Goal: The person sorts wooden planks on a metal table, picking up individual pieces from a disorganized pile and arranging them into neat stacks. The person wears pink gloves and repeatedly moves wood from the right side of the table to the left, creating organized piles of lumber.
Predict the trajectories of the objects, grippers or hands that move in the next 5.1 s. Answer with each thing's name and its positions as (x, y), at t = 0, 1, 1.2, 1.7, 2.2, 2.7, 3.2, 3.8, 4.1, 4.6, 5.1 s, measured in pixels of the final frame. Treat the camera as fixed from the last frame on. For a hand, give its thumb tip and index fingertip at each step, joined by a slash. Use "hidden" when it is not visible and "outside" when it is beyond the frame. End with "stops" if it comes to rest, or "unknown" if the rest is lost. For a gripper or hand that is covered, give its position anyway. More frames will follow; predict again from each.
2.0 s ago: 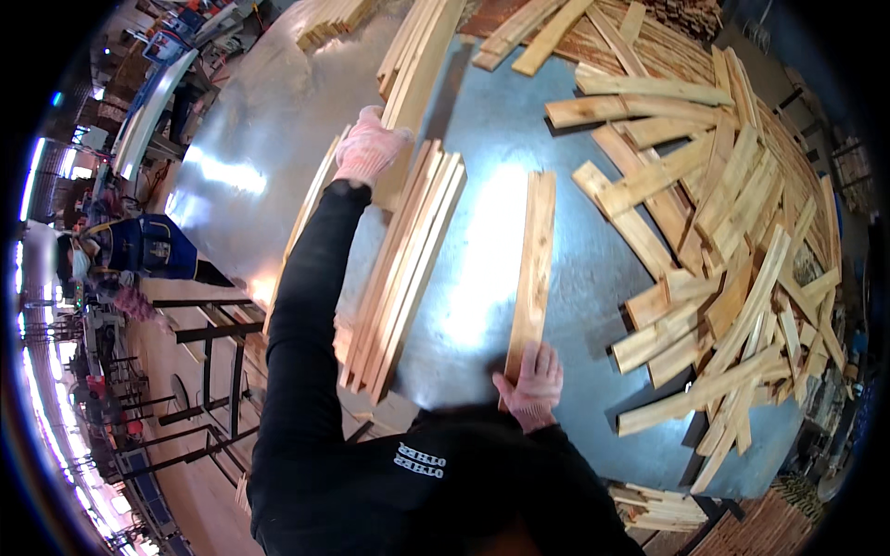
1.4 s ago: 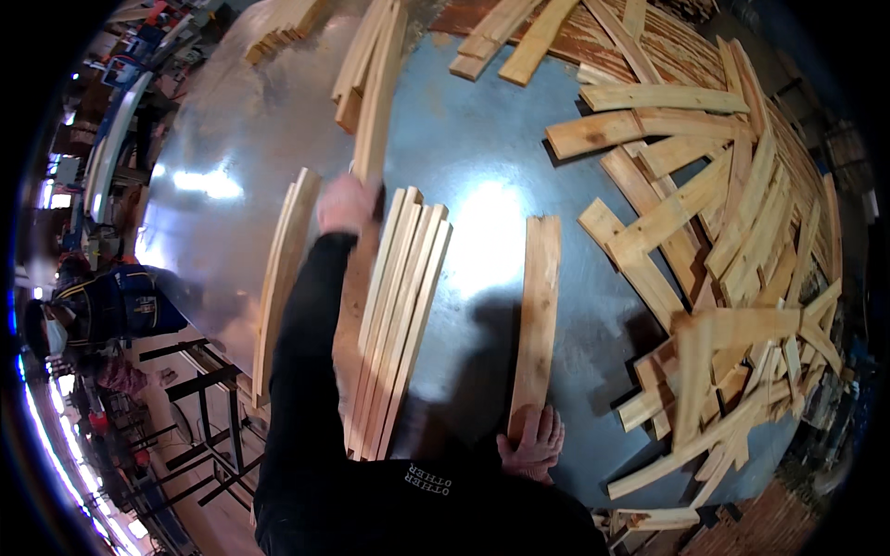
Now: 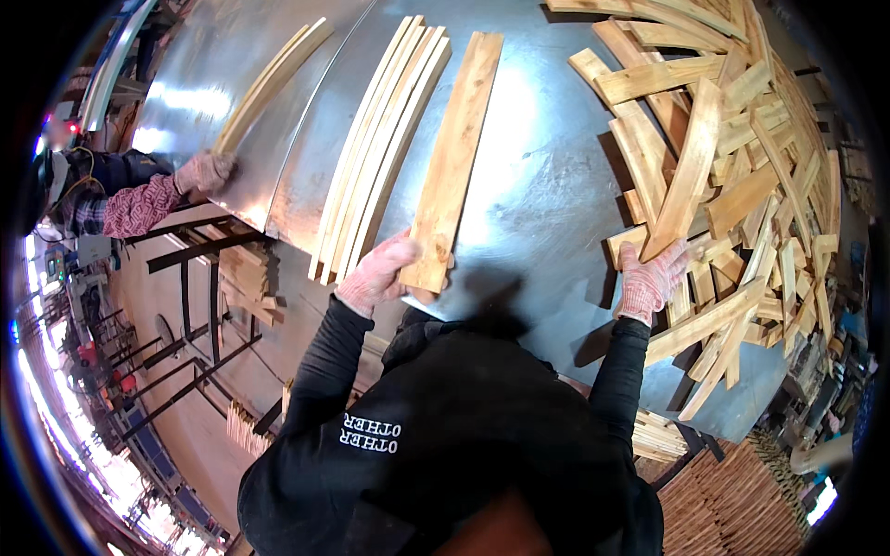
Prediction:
knotty wooden plank: (453, 160) (331, 94) (343, 146) (333, 157) (333, 157) (333, 157) hidden hidden hidden hidden hidden
reddish wooden plank: (688, 167) (608, 163) (549, 179) (495, 160) (443, 135) outside outside outside outside hidden hidden
tan wooden plank: hidden hidden (650, 177) (650, 177) (786, 86) (732, 113) (765, 108) (532, 182) (478, 166) (484, 174) (487, 165)
tan wooden plank: hidden hidden hidden hidden (799, 88) (748, 114) (771, 107) (581, 199) (566, 199) (503, 192) (506, 188)
long pale wooden plank: (702, 324) (702, 324) (702, 324) (702, 324) (702, 324) (702, 324) (702, 324) (702, 324) (702, 324) (632, 303) (570, 217)
left hand: (411, 235)/(444, 233) (296, 180)/(294, 174) (303, 249)/(300, 236) (438, 224)/(480, 241) (422, 218)/(473, 226) (389, 33)/(369, 39) (507, 28)/(482, 8) (500, 254)/(503, 241) (464, 243)/(459, 234) (480, 240)/(481, 233) (499, 250)/(495, 215)
right hand: (632, 249)/(687, 239) (591, 239)/(601, 222) (556, 200)/(533, 184) (611, 217)/(656, 202) (754, 137)/(790, 144) (747, 195)/(772, 174) (728, 186)/(738, 177) (605, 189)/(556, 192) (581, 200)/(536, 207) (618, 318)/(626, 273) (610, 153)/(573, 151)

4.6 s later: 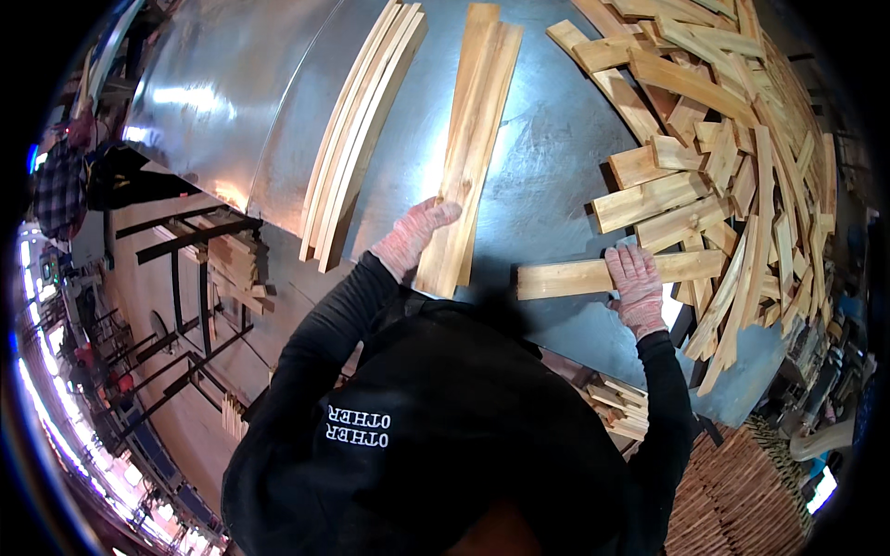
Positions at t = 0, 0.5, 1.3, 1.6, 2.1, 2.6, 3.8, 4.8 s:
tan wooden plank: (462, 146) (465, 136) (471, 154) (487, 149) stops
tan wooden plank: (476, 156) (478, 151) (478, 158) (467, 147) outside stops
long pale wooden plank: (619, 272) (545, 177) (494, 157) (473, 145) outside outside stops
long yellowish wooden plank: outside outside outside outside outside outside outside (479, 43)
reddish wooden plank: outside outside outside outside outside outside outside (491, 74)
left hand: (455, 208)/(459, 204) (474, 218)/(472, 185) (441, 203)/(456, 203) (463, 205)/(460, 186) outside outside (492, 81)/(512, 95) (462, 121)/(488, 134)
right hand: (606, 291)/(612, 244) (587, 116)/(549, 117) (494, 163)/(514, 144) (531, 162)/(548, 146) (501, 201)/(513, 178) (632, 147)/(650, 135) (548, 27)/(588, 14) (571, 49)/(621, 42)

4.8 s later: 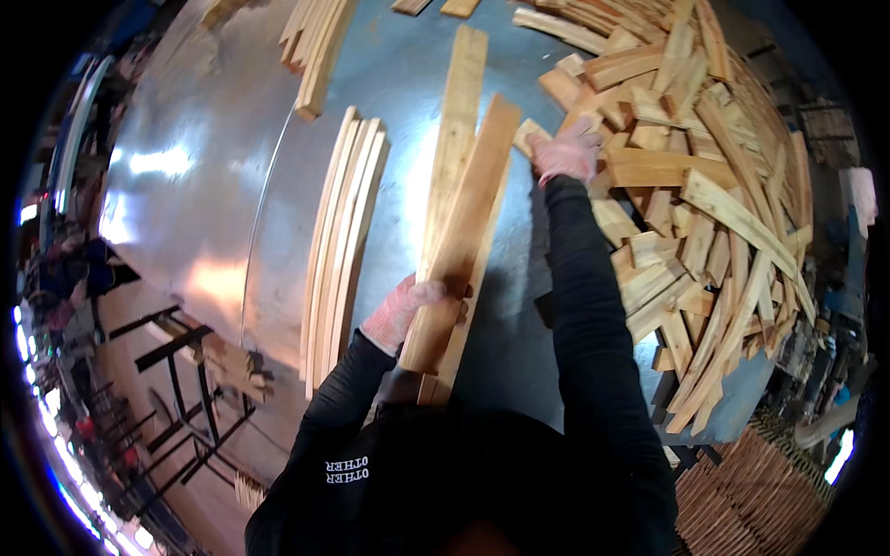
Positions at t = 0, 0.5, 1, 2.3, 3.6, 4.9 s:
tan wooden plank: (466, 299) (466, 299) (453, 289) (432, 254) (494, 282) hidden
bundle of long planks on edge: (341, 243) (341, 243) (341, 243) (341, 243) (440, 186) (230, 255)
long yellowish wooden plank: (448, 174) (439, 242) (400, 259) (377, 229) (447, 243) hidden
reddish wooden plank: (466, 229) (452, 251) (404, 279) (379, 263) hidden hidden
pale wooden plank: (563, 167) (461, 255) (413, 276) (388, 277) hidden hidden
left hand: (442, 287)/(468, 278) (448, 308)/(448, 292) (403, 359)/(368, 327) (371, 338)/(327, 312) (399, 167)/(401, 132) (188, 257)/(183, 251)
right hand: (541, 142)/(593, 125) (456, 346)/(479, 302) (433, 289)/(470, 252) (437, 212)/(462, 215) (469, 170)/(451, 149) (226, 257)/(251, 219)

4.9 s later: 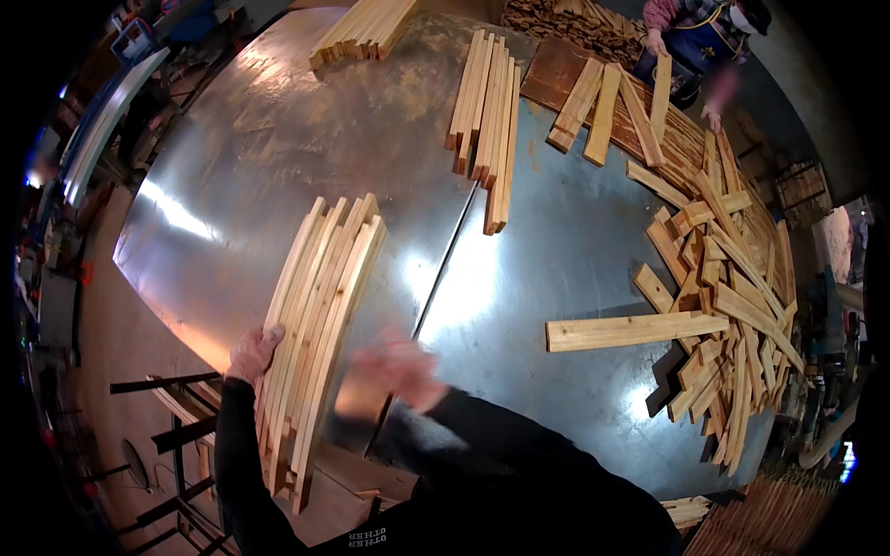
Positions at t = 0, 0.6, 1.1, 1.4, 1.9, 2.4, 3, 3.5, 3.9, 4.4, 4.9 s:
bundle of long planks on edge: (313, 341) (284, 331) stops
bundle of short planks on edge: (485, 118) (477, 89) (464, 89) stops
knotty wooden plank: (637, 331) (637, 331) (650, 261) (636, 291) (576, 351) (534, 371) (507, 348) (503, 334) (460, 337) (460, 372) (455, 355)
long pale wooden plank: hidden hidden hidden (741, 291) (700, 312) (641, 341) (573, 368) (526, 364) (487, 367) (267, 303) (274, 302)
pinkish wooden plank: hidden (639, 333) (639, 333) (639, 333) (639, 333) (597, 326) (589, 400) (566, 411) (582, 395) (470, 364) (474, 357)
left hand: (279, 334)/(263, 322) (472, 146)/(418, 128) (545, 227)/(538, 180) (519, 318)/(531, 285) (546, 385)/(576, 386) (533, 433)/(513, 406) (499, 414)/(476, 396) (515, 434)/(495, 412) (477, 459)/(438, 428) (304, 404)/(250, 387) (266, 379)/(248, 369)
right hand: (365, 352)/(393, 314) (464, 166)/(492, 130) (550, 242)/(570, 214) (665, 287)/(690, 258) (667, 322)/(673, 299) (627, 353)/(629, 322) (586, 359)/(560, 340) (553, 317)/(545, 333) (576, 406)/(568, 401) (446, 387)/(495, 342) (457, 389)/(494, 339)

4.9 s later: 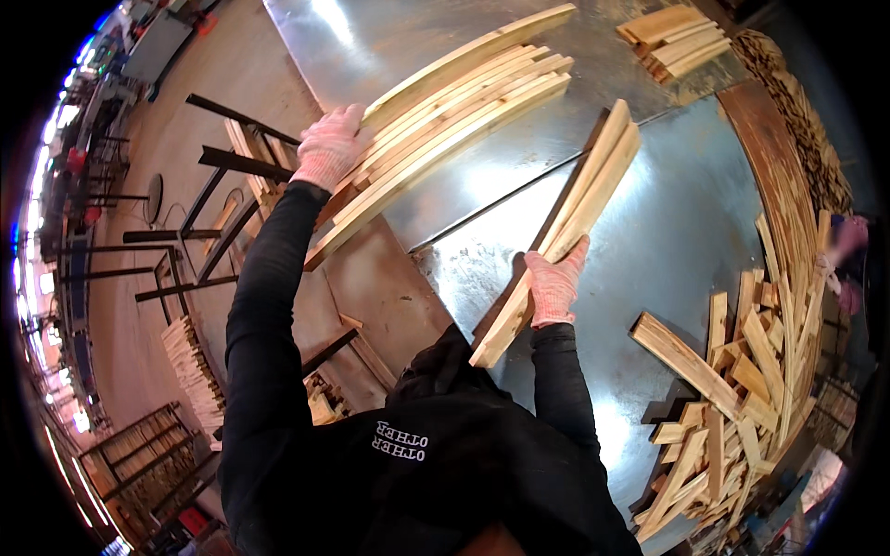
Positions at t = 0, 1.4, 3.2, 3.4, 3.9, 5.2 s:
pinkish wooden plank: (563, 239) (665, 355) (546, 233) (538, 222) (644, 284) (592, 312)
short brown wooden plank: hidden hidden (712, 238) (761, 161) stops
tan wooden plank: hidden hidden (769, 359) (769, 359) (715, 381) (613, 343)
left hand: (372, 133)/(359, 117) (569, 352)/(593, 292) (519, 283)/(507, 259) (508, 283)/(494, 252) (588, 318)/(587, 308) (580, 348)/(566, 328)
right hand: (531, 254)/(587, 239) (611, 338)/(610, 309) (717, 283)/(712, 271) (744, 266)/(762, 259) (649, 358)/(652, 347) (665, 429)/(703, 402)

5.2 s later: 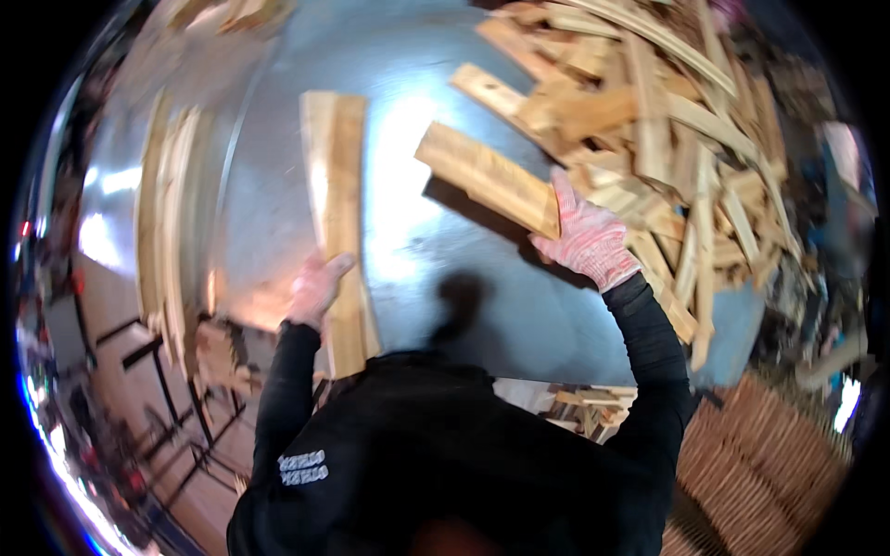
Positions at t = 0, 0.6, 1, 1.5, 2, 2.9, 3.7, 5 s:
pinkish wooden plank: (324, 222) (290, 214) (281, 208) (291, 198) (242, 187) (290, 210) (313, 174) (290, 188)
tan wooden plank: (343, 229) (299, 224) (283, 213) (299, 203) (245, 192) (301, 204) (316, 169) (300, 188)
golden wooden plank: (535, 206) (399, 184) (357, 211) (378, 207) (267, 182) (241, 211) (297, 180) (276, 195)
reddish wooden plank: hidden (635, 272) (635, 272) (635, 272) (635, 272) (429, 190) (320, 159) (314, 191)
pale knotty wooden plank: hidden hidden hidden hidden hidden hidden (557, 174) (397, 184)
left hand: (351, 256)/(343, 250) (316, 236)/(308, 234) (298, 220)/(280, 219) (312, 225)/(277, 211) (272, 252)/(287, 216) (239, 243)/(251, 244) (324, 268)/(274, 230) (414, 216)/(404, 211)
right hand: (540, 242)/(563, 172) (378, 236)/(413, 175) (330, 243)/(349, 210) (360, 218)/(370, 198) (501, 231)/(533, 174) (386, 97)/(426, 102) (382, 226)/(390, 175) (603, 236)/(609, 177)

